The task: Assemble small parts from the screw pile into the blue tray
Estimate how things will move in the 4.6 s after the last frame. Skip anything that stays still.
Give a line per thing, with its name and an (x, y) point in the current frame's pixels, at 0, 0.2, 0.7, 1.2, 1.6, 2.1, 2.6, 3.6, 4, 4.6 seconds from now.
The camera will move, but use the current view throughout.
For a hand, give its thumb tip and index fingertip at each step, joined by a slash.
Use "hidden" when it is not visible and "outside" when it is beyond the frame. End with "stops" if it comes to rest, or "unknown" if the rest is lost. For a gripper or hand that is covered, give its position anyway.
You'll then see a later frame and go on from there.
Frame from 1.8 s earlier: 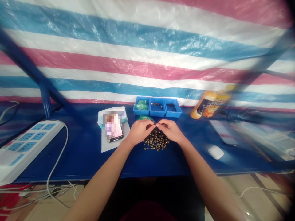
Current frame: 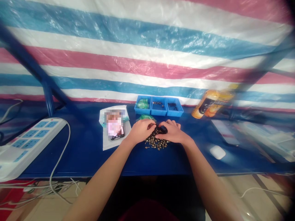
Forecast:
small black part: hidden hidden (158, 128) (158, 125) (157, 124) (157, 123) (163, 116) (167, 115) (167, 115) (177, 111)
right hand: (156, 136)/(159, 130) (156, 134)/(159, 130) (159, 129)/(158, 131) (159, 127)/(158, 126) (159, 125)/(157, 124) (158, 125)/(156, 124) (163, 118)/(164, 118) (168, 118)/(165, 115) (168, 115)/(168, 118) (178, 111)/(179, 109)

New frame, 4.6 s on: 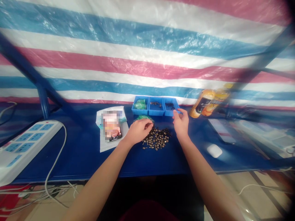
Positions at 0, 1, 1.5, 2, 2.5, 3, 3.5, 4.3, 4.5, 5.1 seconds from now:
small black part: hidden hidden (157, 123) (154, 126) (155, 126) (157, 122) (169, 115) hidden hidden hidden
right hand: (175, 111)/(176, 109) (164, 127)/(162, 129) (158, 125)/(158, 123) (154, 127)/(155, 127) (154, 127)/(157, 126) (156, 122)/(161, 128) (168, 115)/(169, 116) (166, 128)/(163, 127) (164, 126)/(163, 126) (166, 125)/(164, 125)

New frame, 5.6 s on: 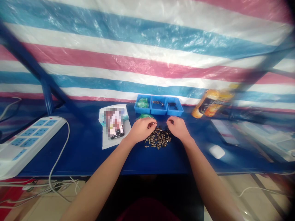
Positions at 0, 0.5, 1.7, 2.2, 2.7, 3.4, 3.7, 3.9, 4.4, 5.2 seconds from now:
small black part: hidden hidden (166, 123) (159, 122) (158, 122) (163, 116) (174, 111) hidden hidden hidden
right hand: (170, 122)/(167, 124) (166, 125)/(167, 126) (168, 123)/(169, 124) (160, 123)/(160, 124) (158, 124)/(158, 121) (164, 116)/(165, 127) (174, 110)/(174, 112) (171, 115)/(170, 116) (163, 130)/(159, 130) (161, 129)/(162, 130)

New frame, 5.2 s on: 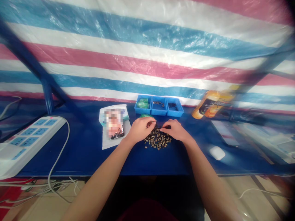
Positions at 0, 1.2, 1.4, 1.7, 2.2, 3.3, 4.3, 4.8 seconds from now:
small black part: (160, 130) (158, 123) (158, 123) (158, 123) (162, 121) hidden hidden hidden
right hand: (161, 130)/(162, 130) (159, 126)/(158, 123) (159, 126)/(157, 124) (159, 125)/(160, 126) (162, 120)/(163, 127) (158, 130)/(157, 129) (158, 129)/(159, 130) (160, 122)/(161, 126)

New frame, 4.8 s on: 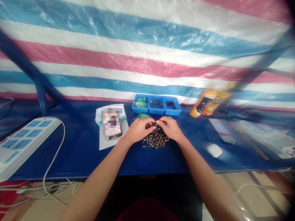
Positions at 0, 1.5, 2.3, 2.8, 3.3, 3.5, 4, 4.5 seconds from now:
left hand: (155, 127)/(155, 126) (149, 121)/(151, 123) (150, 123)/(152, 124) (151, 123)/(153, 124) (153, 125)/(157, 126) stops
right hand: (157, 121)/(158, 125) (162, 121)/(160, 122) (158, 127)/(158, 128) (157, 126)/(156, 125) (156, 125)/(157, 124) (156, 125)/(158, 125) (155, 125)/(157, 126) (156, 125)/(153, 122)

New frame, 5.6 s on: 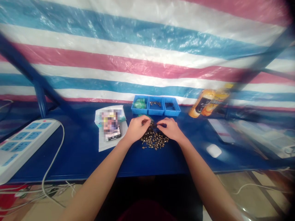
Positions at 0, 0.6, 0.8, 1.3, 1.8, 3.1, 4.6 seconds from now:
right hand: (159, 126)/(157, 126) (159, 127)/(157, 129) (158, 127)/(157, 129) (158, 126)/(160, 129) (159, 126)/(160, 127) (157, 125)/(153, 121) (155, 121)/(155, 124)

